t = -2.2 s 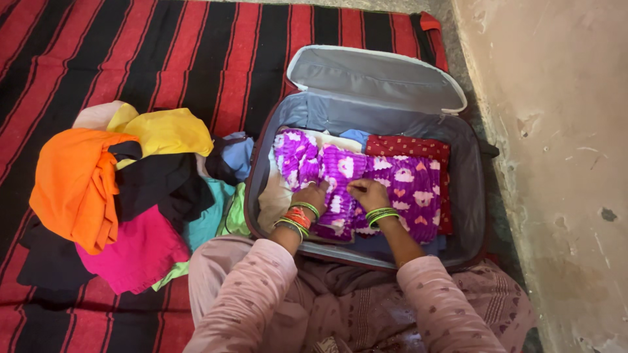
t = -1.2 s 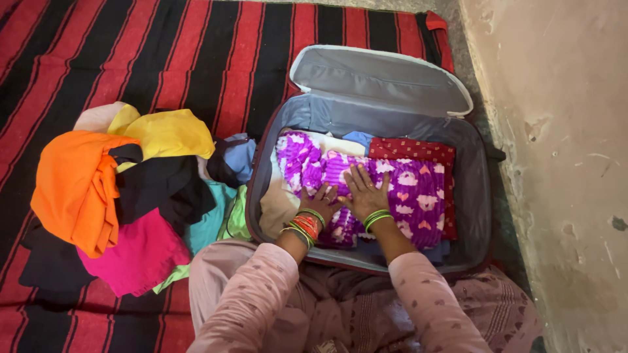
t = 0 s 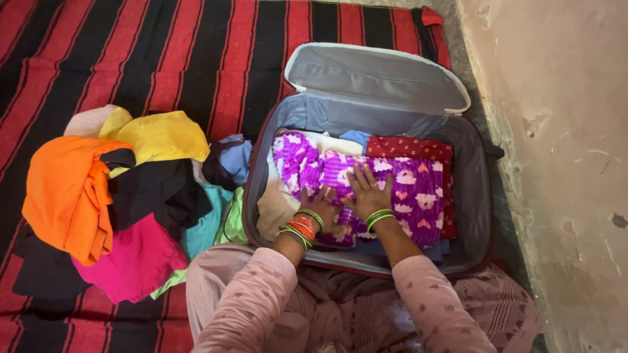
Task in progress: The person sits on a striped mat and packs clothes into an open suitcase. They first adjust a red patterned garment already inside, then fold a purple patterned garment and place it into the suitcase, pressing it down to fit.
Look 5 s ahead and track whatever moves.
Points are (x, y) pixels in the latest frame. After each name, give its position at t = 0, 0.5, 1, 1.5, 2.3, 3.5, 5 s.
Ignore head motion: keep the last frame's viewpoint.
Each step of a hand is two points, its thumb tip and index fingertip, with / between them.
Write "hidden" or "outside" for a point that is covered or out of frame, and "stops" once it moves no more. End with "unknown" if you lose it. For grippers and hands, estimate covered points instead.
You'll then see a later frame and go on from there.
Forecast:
left hand: (345, 230)/(339, 211) (333, 216)/(331, 186) (337, 197)/(349, 171) (328, 180)/(338, 166) (337, 185)/(340, 172) (314, 161)/(308, 146) (331, 226)/(331, 194)
right hand: (343, 199)/(349, 171) (342, 221)/(348, 180) (325, 230)/(328, 193) (323, 233)/(325, 200) (335, 218)/(337, 198) (335, 225)/(337, 187) (337, 234)/(337, 197)

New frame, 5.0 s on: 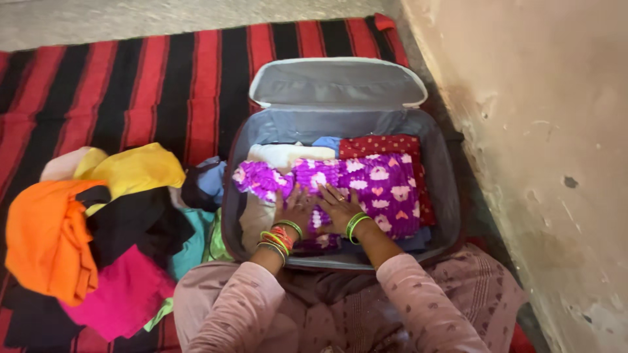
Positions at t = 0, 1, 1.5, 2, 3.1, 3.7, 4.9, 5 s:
left hand: (316, 227)/(312, 197) (317, 240)/(322, 201) (327, 222)/(324, 217) (323, 238)/(317, 224) (319, 222)/(312, 217) (311, 218)/(310, 219) (313, 211)/(320, 198) (313, 210)/(319, 198)
right hand: (322, 234)/(317, 198) (344, 190)/(351, 188) (336, 215)/(338, 208) (325, 214)/(310, 200) (323, 198)/(321, 183) (324, 204)/(322, 178) (389, 188)/(416, 177) (387, 193)/(410, 180)

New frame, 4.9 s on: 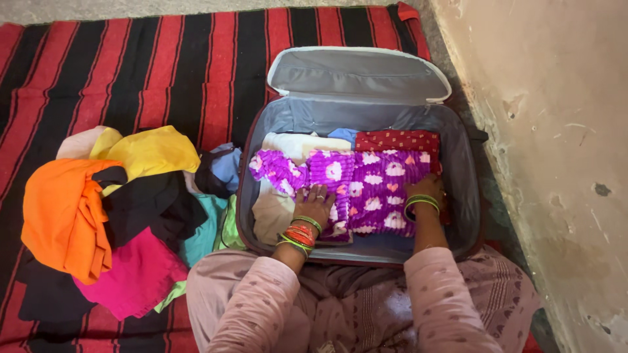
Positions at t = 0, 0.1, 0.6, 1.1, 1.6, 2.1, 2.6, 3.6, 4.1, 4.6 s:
purple patterned fleece garment: (350, 187) (350, 187) (352, 186) (352, 184) (350, 184) (332, 182) (328, 183) (326, 183) stops
left hand: (325, 206)/(332, 193) (325, 205)/(331, 193) (329, 203)/(334, 194) (329, 204)/(334, 195) (329, 205)/(334, 195) (323, 183)/(309, 179) (316, 197)/(304, 178) (325, 198)/(318, 193) (318, 192)/(307, 180) (327, 198)/(322, 184)
right hand: (403, 186)/(432, 175) (402, 190)/(426, 178) (400, 214)/(416, 202) (404, 209)/(414, 199) (400, 197)/(415, 178) (329, 216)/(325, 184) (332, 214)/(325, 204) (331, 214)/(331, 205) (327, 216)/(327, 209) (335, 234)/(327, 221)

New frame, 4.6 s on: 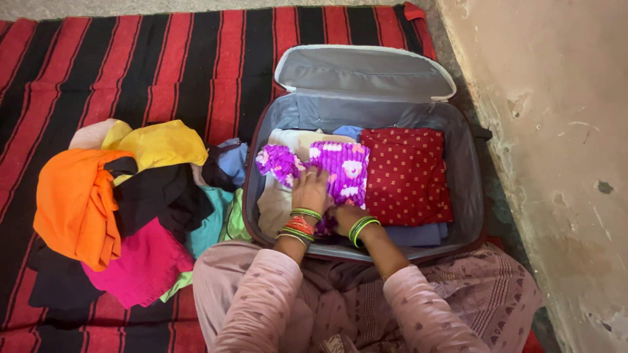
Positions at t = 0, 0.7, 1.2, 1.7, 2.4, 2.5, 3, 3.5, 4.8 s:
left hand: (329, 193)/(324, 178) (343, 213)/(357, 200) (342, 221)/(343, 222) (338, 223)/(345, 225) (337, 225)/(339, 222) (337, 226)/(342, 222) (333, 193)/(334, 193) (330, 203)/(331, 198) (277, 157)/(272, 151)
right hand: (336, 228)/(329, 216) (366, 152)/(374, 141) (352, 159)/(355, 155) (351, 150)/(361, 151) (331, 192)/(327, 166) (327, 191)/(327, 161) (338, 167)/(338, 152) (329, 189)/(319, 166) (322, 194)/(310, 190)

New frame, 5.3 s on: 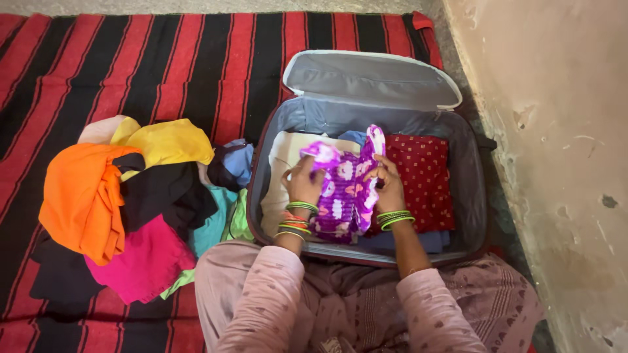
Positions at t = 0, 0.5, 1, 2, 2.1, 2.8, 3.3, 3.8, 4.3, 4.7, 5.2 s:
left hand: (321, 171)/(312, 156) (339, 210)/(341, 198) (319, 181)/(321, 178) (326, 184)/(318, 182) (324, 183)/(318, 181) (350, 190)/(354, 165) (348, 198)/(348, 179) (349, 225)/(345, 186) (338, 240)/(347, 220) (334, 256)/(348, 233) (342, 256)/(351, 229)
right hand: (371, 186)/(366, 178) (367, 191)/(361, 185) (344, 204)/(338, 171) (326, 218)/(323, 210) (327, 216)/(330, 211) (337, 238)/(324, 232) (338, 181)/(331, 185) (319, 184)/(320, 168) (316, 184)/(322, 163) (315, 190)/(321, 165) (307, 211)/(300, 184)

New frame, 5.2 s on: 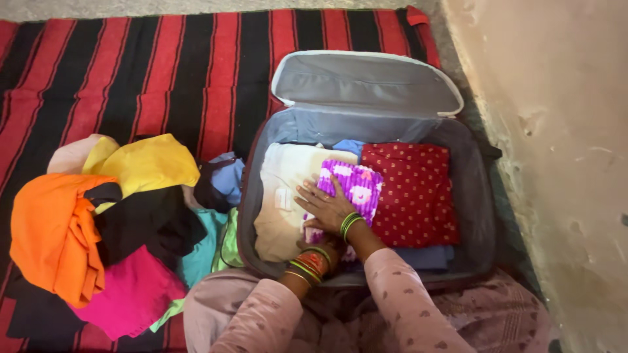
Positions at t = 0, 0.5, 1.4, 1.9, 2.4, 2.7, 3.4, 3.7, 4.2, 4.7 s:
purple patterned fleece garment: (342, 207) (346, 206) (337, 201) (342, 199) (333, 189) (321, 179) (332, 186) (347, 179) (348, 191) (337, 205)
left hand: (343, 267)/(351, 238) (345, 253)/(351, 241) (345, 230)/(339, 225) (332, 188)/(305, 170) (321, 177)/(306, 168) (319, 173)/(302, 165) (332, 188)/(316, 165) (339, 184)/(325, 157) (330, 183)/(324, 174) (317, 183)/(311, 180)
right hand: (305, 225)/(297, 196) (311, 199)/(309, 184) (351, 191)/(358, 181) (350, 196)/(354, 180) (357, 183)/(371, 166) (329, 210)/(343, 173) (338, 209)/(351, 174) (355, 194)/(362, 164) (359, 190)/(360, 184) (361, 196)/(356, 186)

